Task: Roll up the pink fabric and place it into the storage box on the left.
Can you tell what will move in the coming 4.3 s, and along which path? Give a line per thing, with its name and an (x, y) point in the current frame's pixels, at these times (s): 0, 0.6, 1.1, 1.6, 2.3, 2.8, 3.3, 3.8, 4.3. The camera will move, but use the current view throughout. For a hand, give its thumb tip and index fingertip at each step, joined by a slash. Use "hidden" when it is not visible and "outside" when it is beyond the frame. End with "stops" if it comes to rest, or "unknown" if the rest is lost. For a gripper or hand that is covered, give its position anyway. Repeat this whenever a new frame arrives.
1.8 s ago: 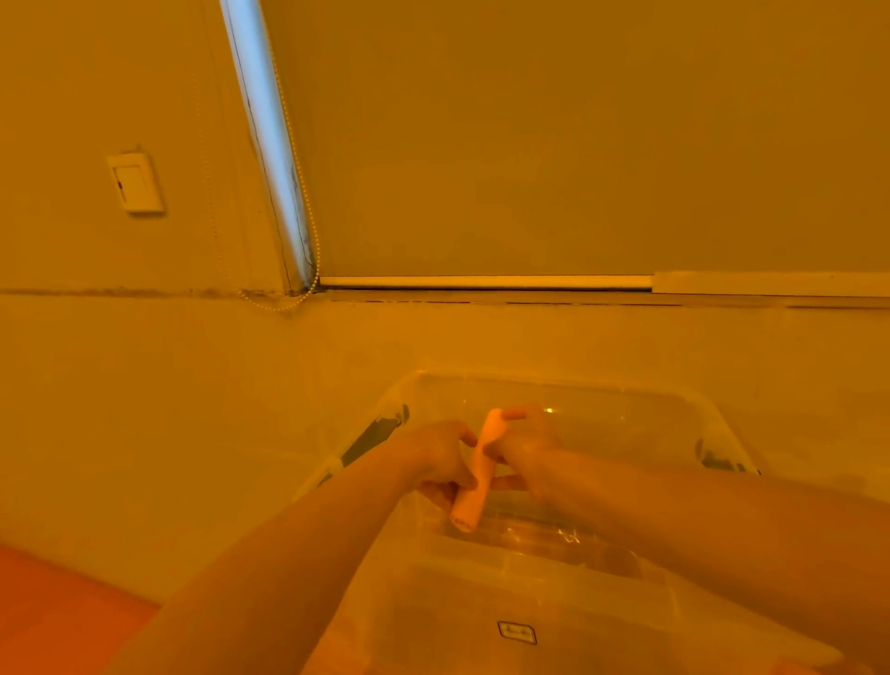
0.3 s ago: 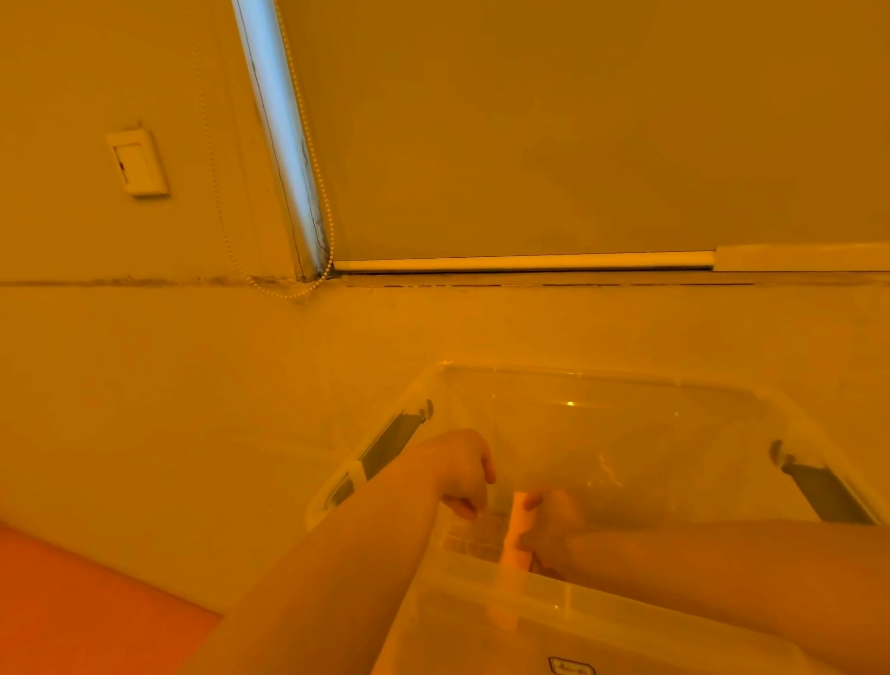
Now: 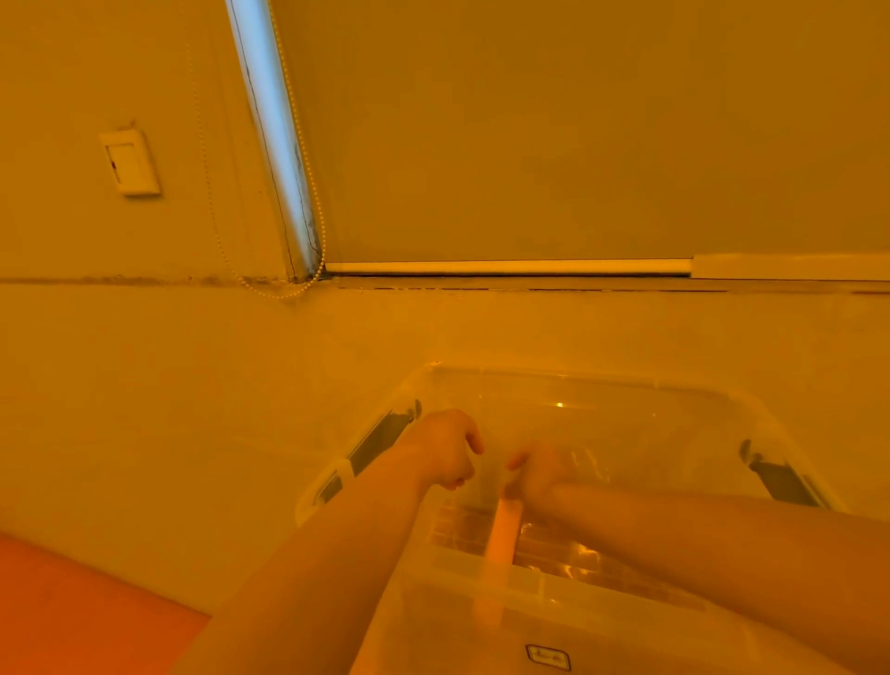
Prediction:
left hand: (462, 471)/(476, 455) (535, 386)/(544, 364) outside outside outside outside outside outside outside
right hand: (501, 479)/(502, 468) (601, 414)/(605, 364) outside outside outside outside outside outside outside

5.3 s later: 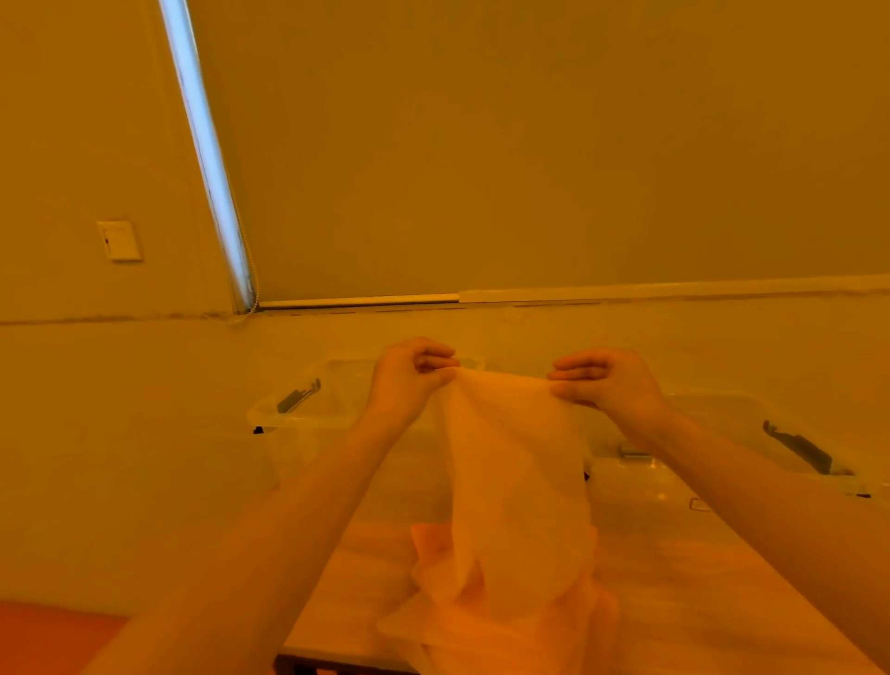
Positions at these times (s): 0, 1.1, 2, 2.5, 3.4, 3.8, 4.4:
long pink fabric sheet: (517, 508) (447, 342) (434, 402) (436, 448) (450, 488) (466, 485) (478, 502)
left hand: (453, 370)/(452, 351) (391, 179)/(396, 168) (392, 290)/(396, 279) (398, 369)/(400, 361) (429, 463)/(426, 456) (454, 491)/(452, 485) (432, 500)/(431, 493)
right hand: (553, 391)/(552, 366) (482, 185)/(487, 170) (463, 294)/(462, 284) (459, 357)/(457, 345) (501, 455)/(505, 439) (505, 474)/(502, 474) (536, 491)/(530, 483)

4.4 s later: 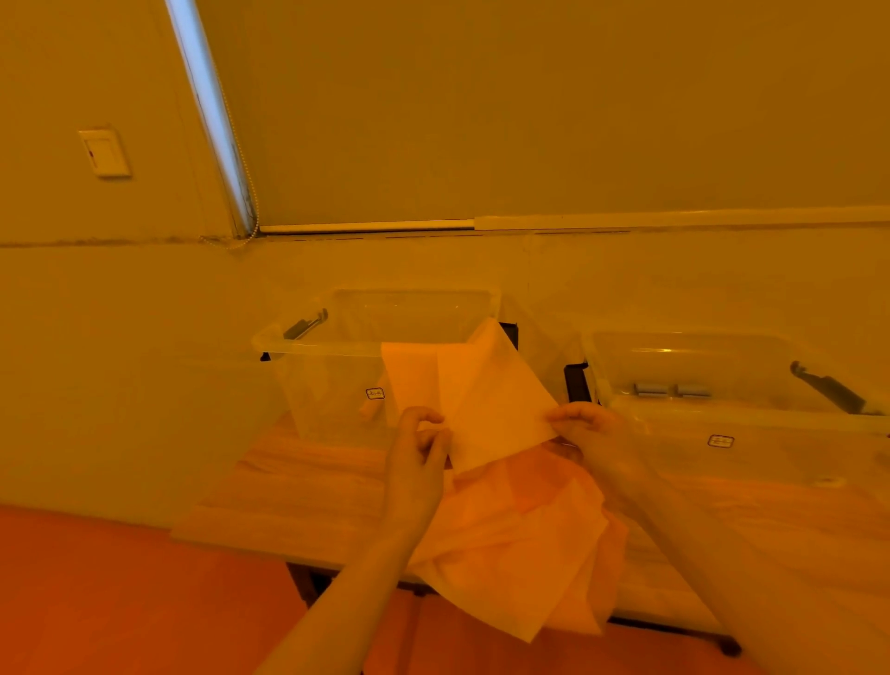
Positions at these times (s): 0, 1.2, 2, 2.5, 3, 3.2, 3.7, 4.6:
left hand: (446, 428)/(445, 421) (444, 450)/(448, 453) (438, 456)/(429, 459) (439, 471)/(447, 456) (439, 472)/(437, 467) (439, 471)/(444, 456) (445, 472)/(445, 459) (433, 481)/(451, 475)
right hand: (553, 423)/(547, 415) (555, 427)/(545, 420) (542, 424)/(557, 413) (545, 444)/(549, 435) (540, 443)/(550, 439) (537, 446)/(543, 433) (540, 444)/(539, 426) (549, 453)/(542, 442)

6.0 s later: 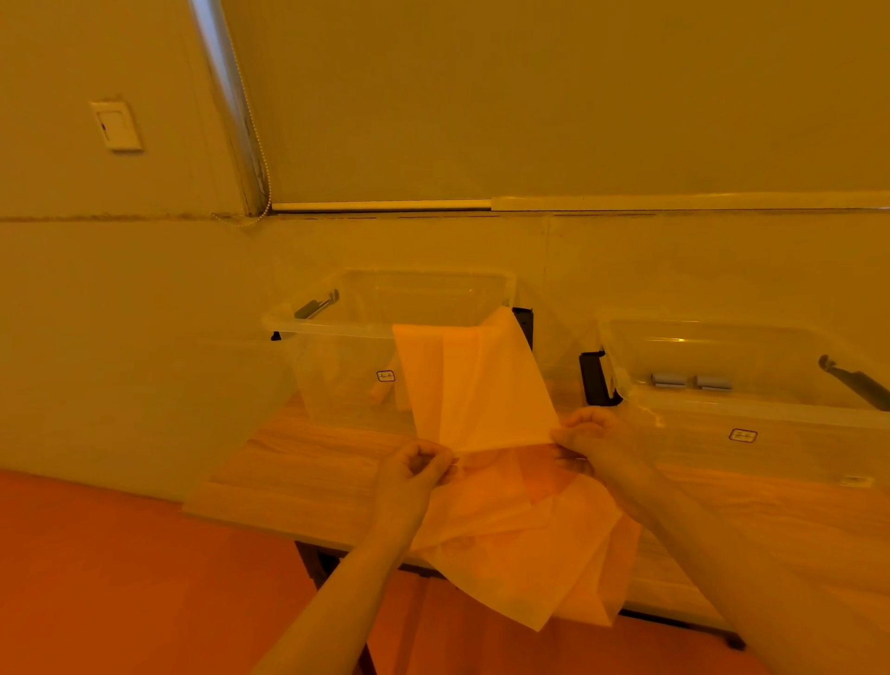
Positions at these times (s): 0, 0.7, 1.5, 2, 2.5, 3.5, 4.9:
long pink fabric sheet: (495, 425) (496, 423) (501, 400) (495, 439) (489, 457) (490, 449) (485, 448)
left hand: (447, 455)/(449, 457) (452, 454)/(456, 444) (456, 417)/(458, 408) (442, 457)/(448, 449) (434, 490)/(443, 482) (436, 486)/(441, 480) (434, 481)/(441, 479)
right hand: (552, 434)/(558, 422) (558, 430)/(550, 420) (575, 400)/(572, 389) (569, 452)/(562, 438) (572, 479)/(559, 471) (565, 475)/(555, 468) (557, 468)/(550, 459)

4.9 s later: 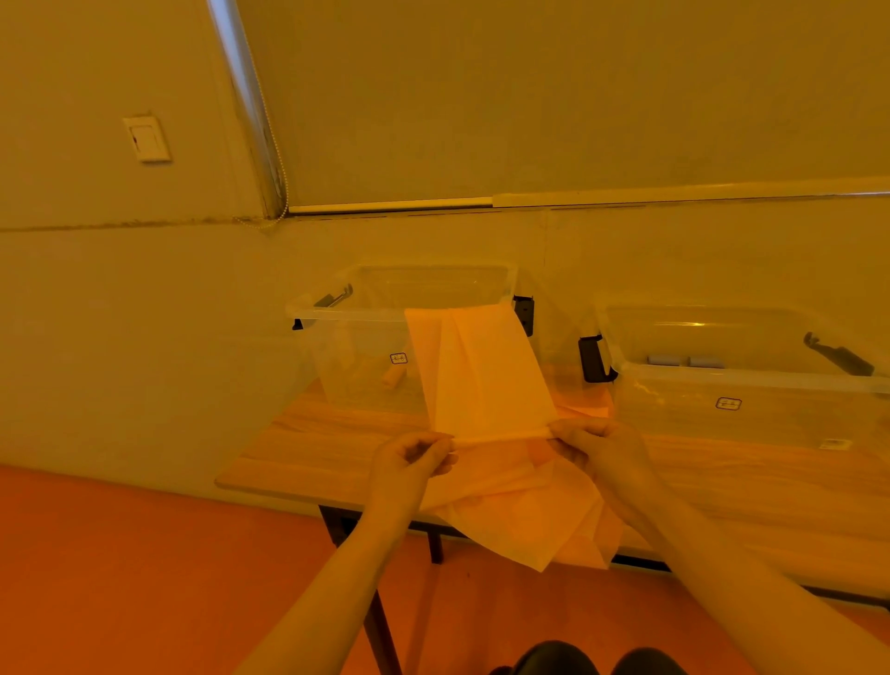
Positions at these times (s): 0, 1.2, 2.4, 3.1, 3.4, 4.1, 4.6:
left hand: (445, 441)/(452, 439) (439, 448)/(440, 443) (437, 449)/(439, 439) (437, 463)/(440, 455) (433, 453)/(437, 458) (431, 454)/(437, 458) (441, 453)/(432, 462)
right hand: (554, 428)/(548, 420) (546, 433)/(544, 422) (538, 437)/(529, 426) (539, 439)/(532, 440) (533, 439)/(529, 441) (534, 444)/(531, 448) (536, 446)/(537, 439)

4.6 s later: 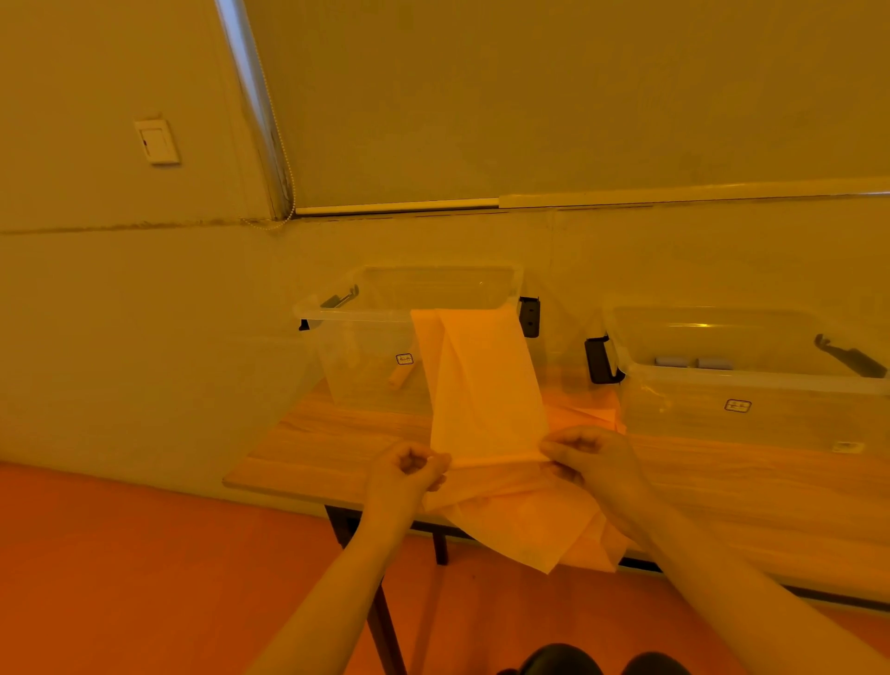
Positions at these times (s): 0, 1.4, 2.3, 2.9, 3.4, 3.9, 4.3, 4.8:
long pink fabric sheet: (489, 423) (489, 418) (491, 408) (488, 371) (486, 300) (486, 273) (488, 271) (507, 330)
left hand: (447, 454)/(438, 463) (441, 452)/(444, 448) (444, 428)/(448, 432) (440, 359)/(445, 360) (450, 235)/(455, 230) (452, 192)/(455, 188) (459, 170)/(465, 191) (454, 233)/(463, 227)
right hand: (543, 447)/(543, 440) (543, 441)/(537, 436) (552, 423)/(543, 421) (554, 354)/(552, 355) (560, 244)/(562, 235) (559, 203)/(558, 192) (581, 186)/(580, 181) (573, 245)/(571, 237)

